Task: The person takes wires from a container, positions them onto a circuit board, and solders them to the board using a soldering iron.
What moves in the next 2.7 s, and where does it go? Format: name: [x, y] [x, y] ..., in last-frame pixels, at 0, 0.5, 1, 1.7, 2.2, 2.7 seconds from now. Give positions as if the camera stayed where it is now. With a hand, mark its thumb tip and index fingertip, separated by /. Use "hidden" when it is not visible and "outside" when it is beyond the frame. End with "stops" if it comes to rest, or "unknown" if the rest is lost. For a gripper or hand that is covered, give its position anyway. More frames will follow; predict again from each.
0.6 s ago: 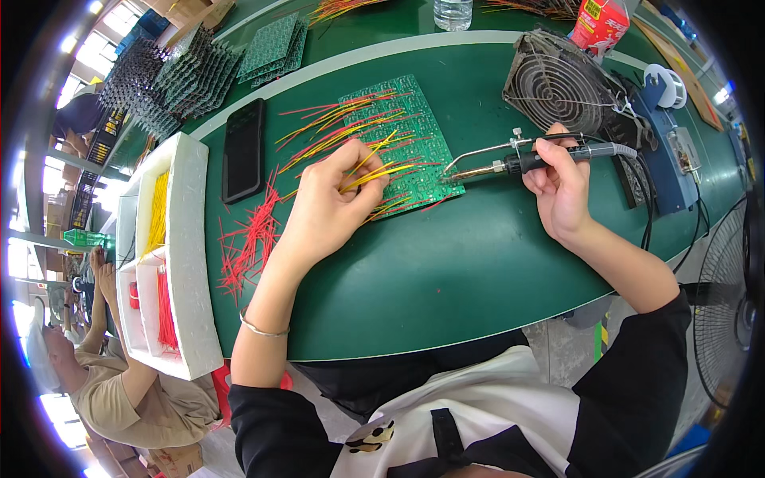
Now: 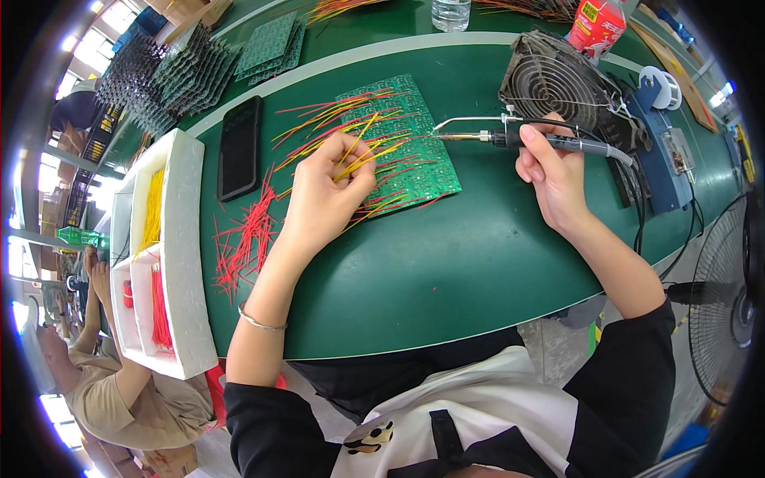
soldering iron: [530, 140] [530, 141] [525, 149] [522, 153] [522, 153] [529, 147]
small bunch of yellow wires: [357, 164] [367, 172] stops
left hand: [370, 166]/[366, 163] [381, 170]/[378, 162] stops
right hand: [525, 129]/[530, 134] [528, 126]/[533, 135] [522, 134]/[533, 146] [518, 138]/[529, 148] [519, 139]/[529, 149] [527, 130]/[536, 142]

